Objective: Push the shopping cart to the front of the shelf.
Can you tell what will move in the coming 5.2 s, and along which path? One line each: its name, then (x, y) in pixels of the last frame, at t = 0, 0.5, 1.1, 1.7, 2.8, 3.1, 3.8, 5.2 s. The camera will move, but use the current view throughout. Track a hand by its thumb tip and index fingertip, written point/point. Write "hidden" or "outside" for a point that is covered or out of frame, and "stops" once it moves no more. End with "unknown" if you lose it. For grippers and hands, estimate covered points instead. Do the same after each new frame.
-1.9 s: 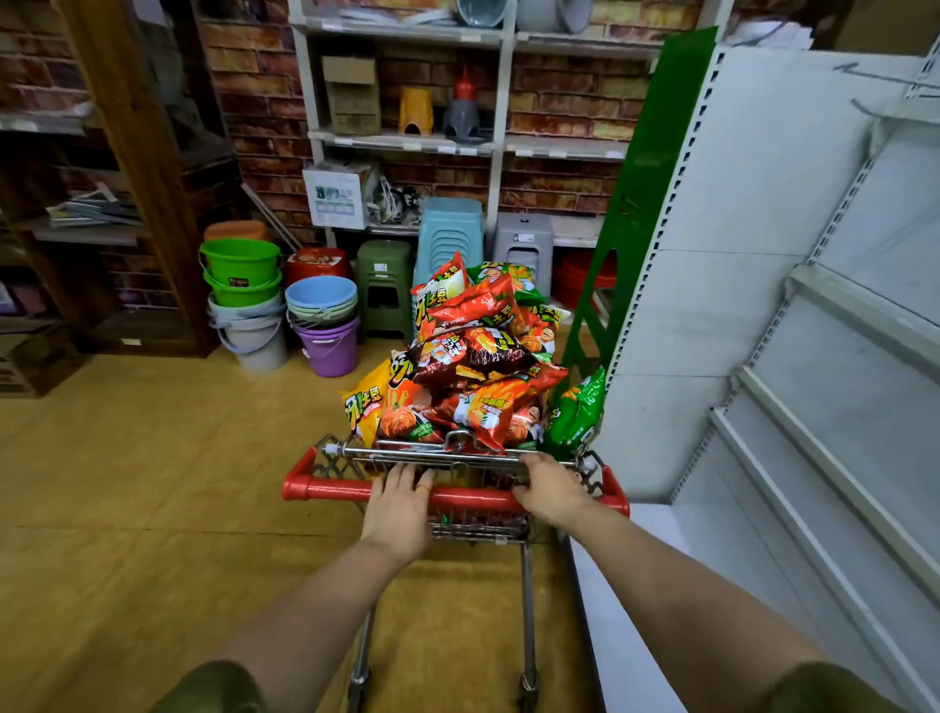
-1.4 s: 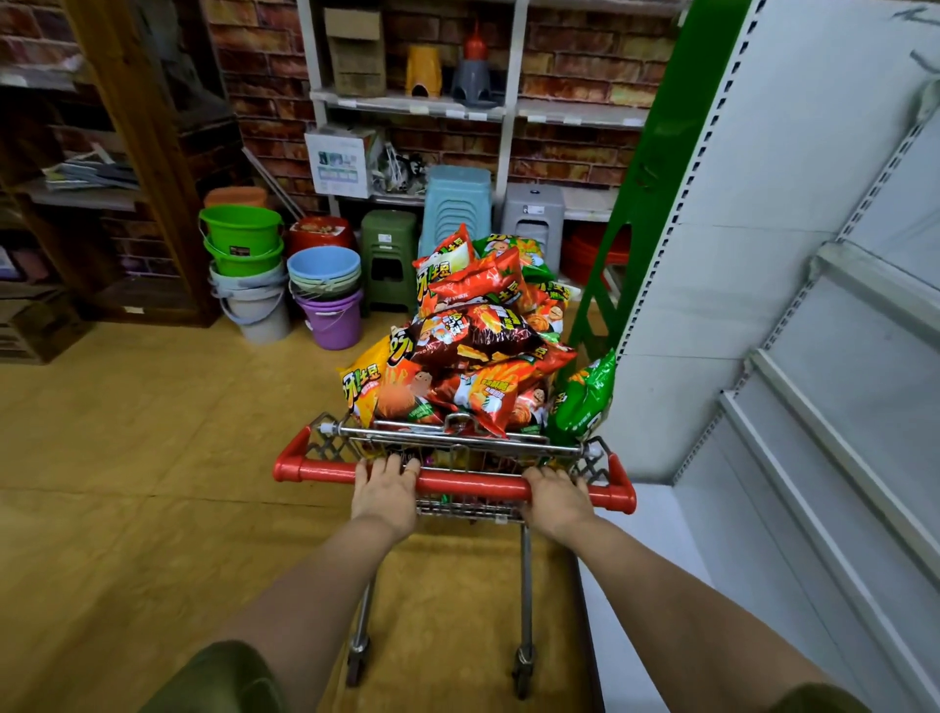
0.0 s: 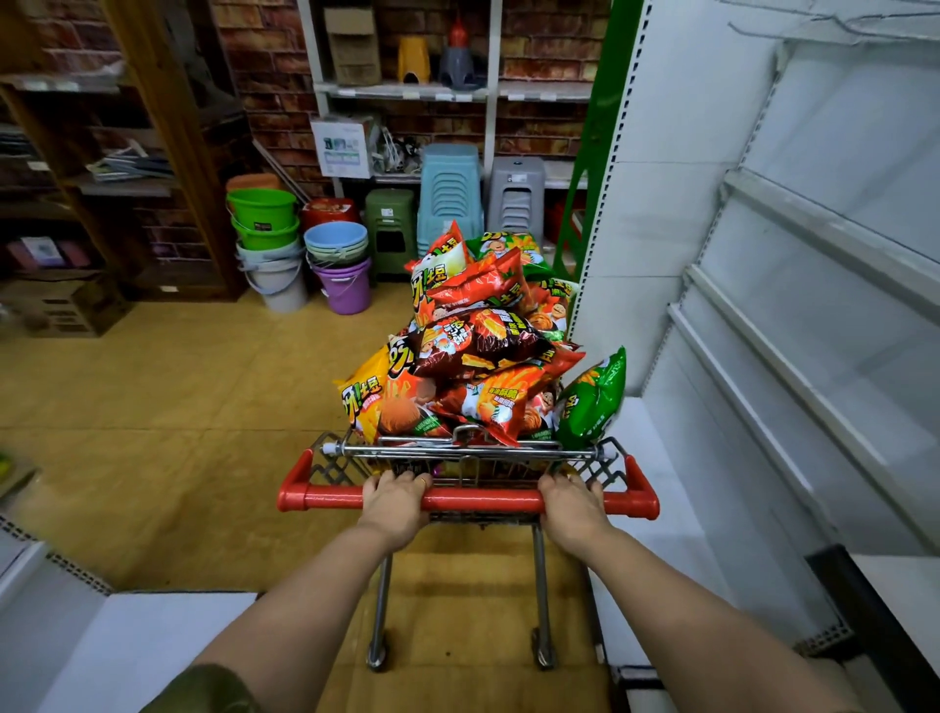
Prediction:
shopping cart with red handle: (467, 453) (468, 603) outside hidden hidden hidden hidden hidden
left hand: (429, 505)/(430, 475) (408, 680)/(416, 626) outside unknown
right hand: (551, 502)/(538, 477) (580, 694)/(562, 645) outside unknown

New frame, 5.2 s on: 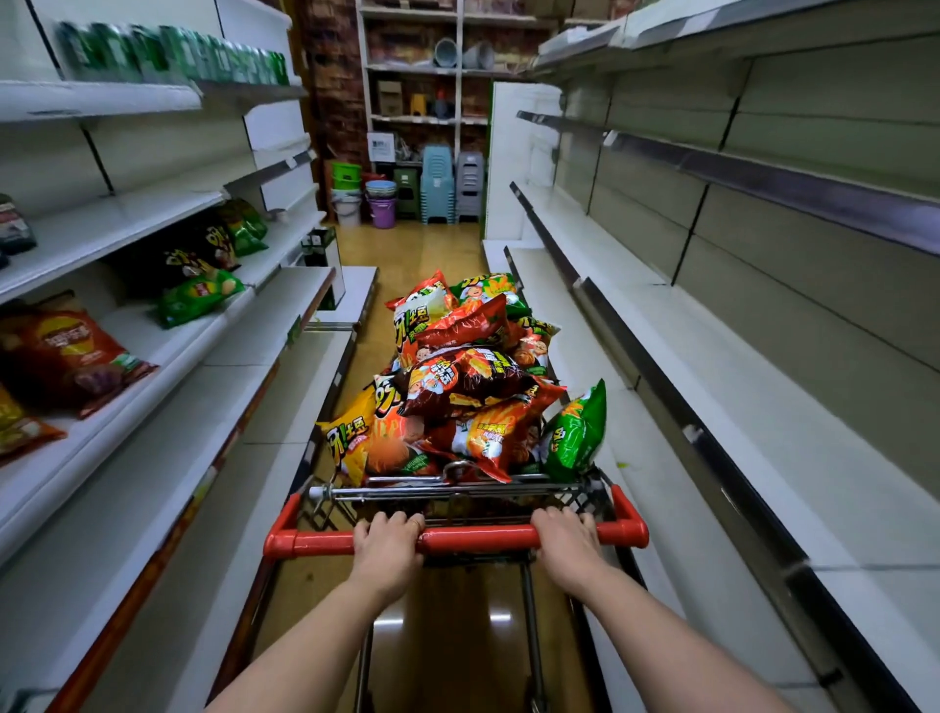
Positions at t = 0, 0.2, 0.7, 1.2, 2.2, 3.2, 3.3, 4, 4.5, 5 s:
shopping cart with red handle: (458, 488) (461, 558) outside hidden hidden hidden hidden hidden hidden hidden
left hand: (424, 540)/(426, 511) (417, 636)/(422, 593) outside unknown
right hand: (539, 535)/(529, 516) (565, 629)/(547, 603) outside unknown

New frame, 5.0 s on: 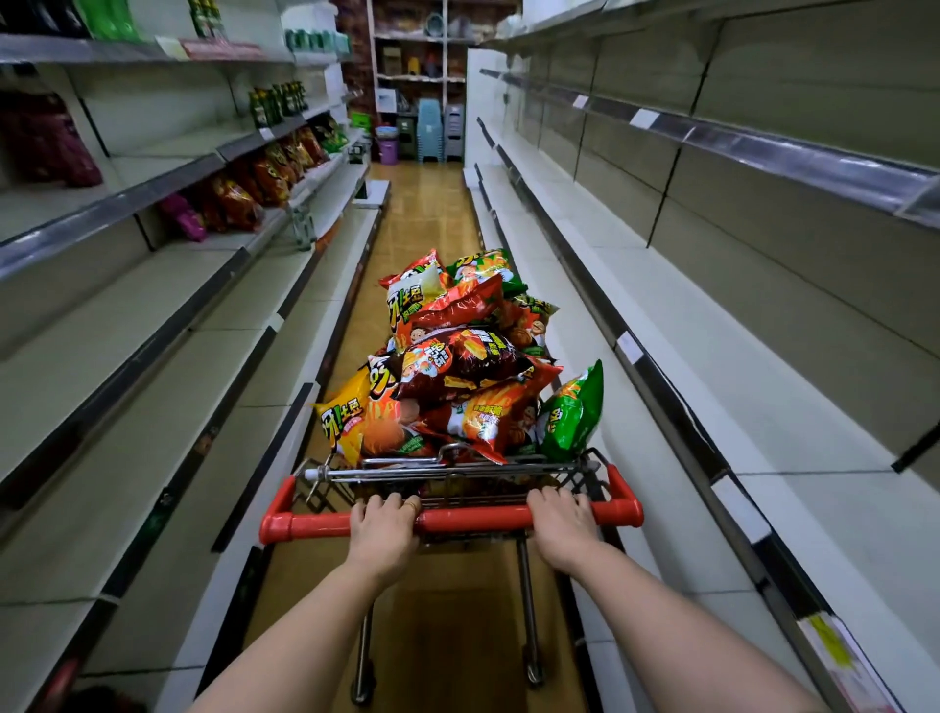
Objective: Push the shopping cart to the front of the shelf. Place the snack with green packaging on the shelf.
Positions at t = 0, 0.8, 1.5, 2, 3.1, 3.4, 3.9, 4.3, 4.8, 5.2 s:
shopping cart with red handle: (455, 469) (455, 560) (462, 602) stops
green potato snack bag: (573, 412) (573, 412) (573, 412) (573, 412) (589, 465) (615, 437) (617, 397) (561, 405) (635, 374) (881, 373)
left hand: (420, 521)/(419, 490) (421, 638)/(413, 585) (453, 687)/(425, 607) (534, 577)/(506, 533) (581, 528)/(573, 479) (607, 556)/(590, 480) (691, 568)/(637, 432) (676, 571)/(591, 472) (645, 500)/(621, 456) (908, 523)/(837, 444)
right hand: (540, 517)/(528, 492) (570, 624)/(549, 593) (523, 661)/(533, 596) (547, 530)/(549, 504) (597, 502)/(670, 437) (650, 495)/(712, 393) (717, 424)/(719, 397) (773, 443)/(684, 360) (701, 358)/(723, 329) outside

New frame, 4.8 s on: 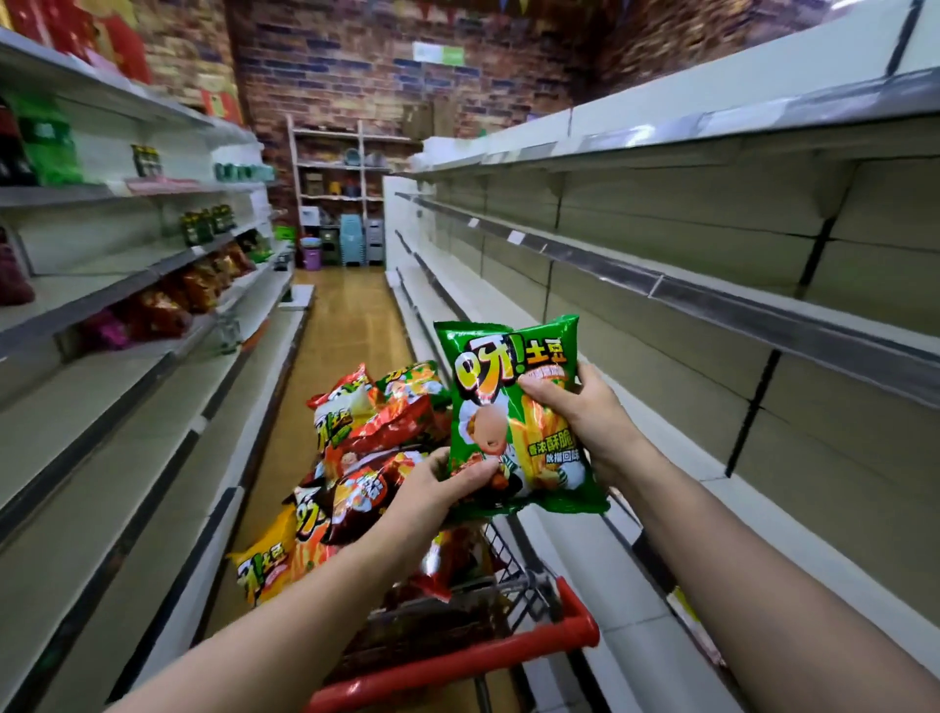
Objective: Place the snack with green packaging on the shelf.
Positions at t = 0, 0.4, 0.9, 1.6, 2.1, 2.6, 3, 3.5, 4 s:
green potato snack bag: (520, 418) (620, 377) outside hidden hidden hidden hidden hidden hidden
left hand: (497, 468)/(492, 455) (584, 433)/(586, 418) outside unknown
right hand: (518, 381)/(535, 367) (634, 333)/(667, 317) outside unknown

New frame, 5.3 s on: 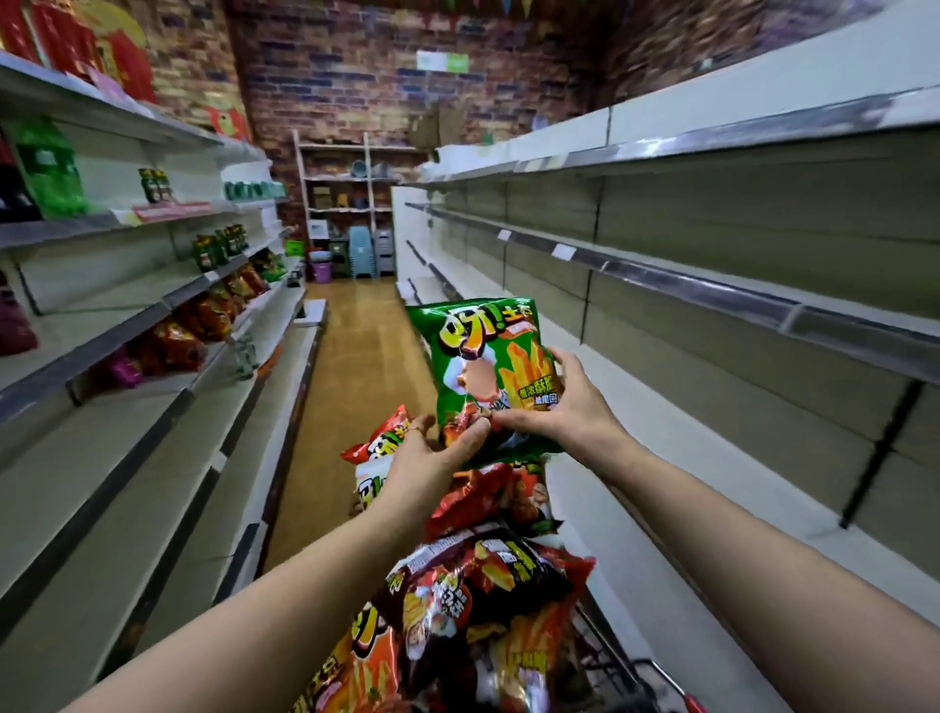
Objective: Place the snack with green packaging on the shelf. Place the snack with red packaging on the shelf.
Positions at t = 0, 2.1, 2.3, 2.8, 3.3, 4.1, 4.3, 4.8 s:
red potato snack bag: (473, 497) (473, 497) (473, 497) (473, 497) (473, 497) (478, 469) (499, 423) (534, 409)

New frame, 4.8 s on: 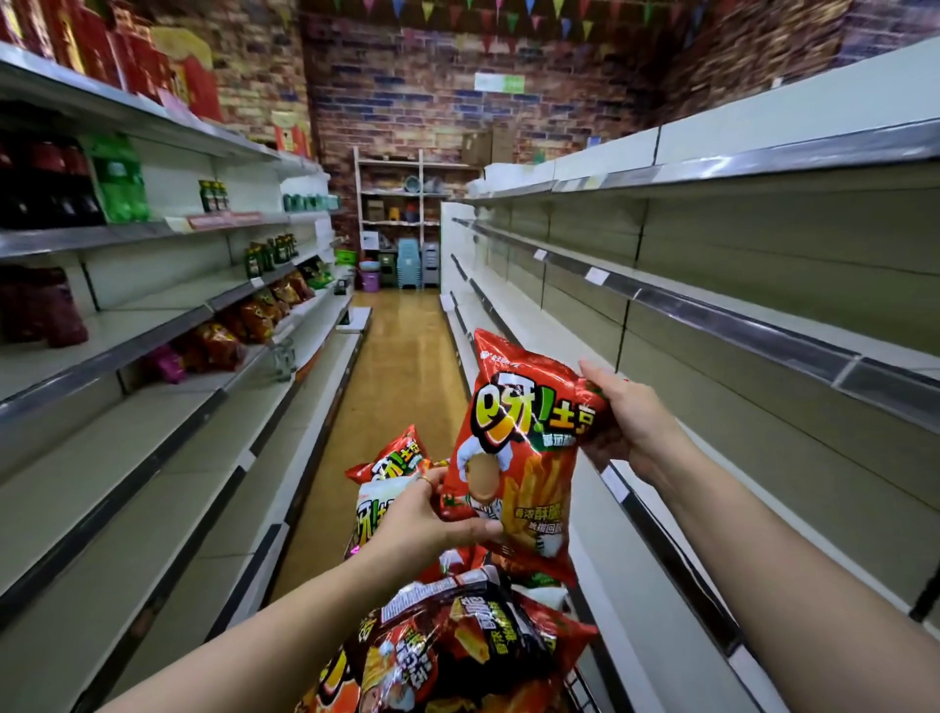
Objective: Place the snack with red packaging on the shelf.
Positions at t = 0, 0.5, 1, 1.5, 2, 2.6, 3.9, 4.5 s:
red potato snack bag: (521, 456) (528, 454) outside hidden hidden hidden hidden hidden
left hand: (506, 534)/(480, 485) (518, 534)/(492, 489) outside/(919, 549) unknown
right hand: (575, 357)/(573, 403) (541, 397)/(555, 380) outside unknown

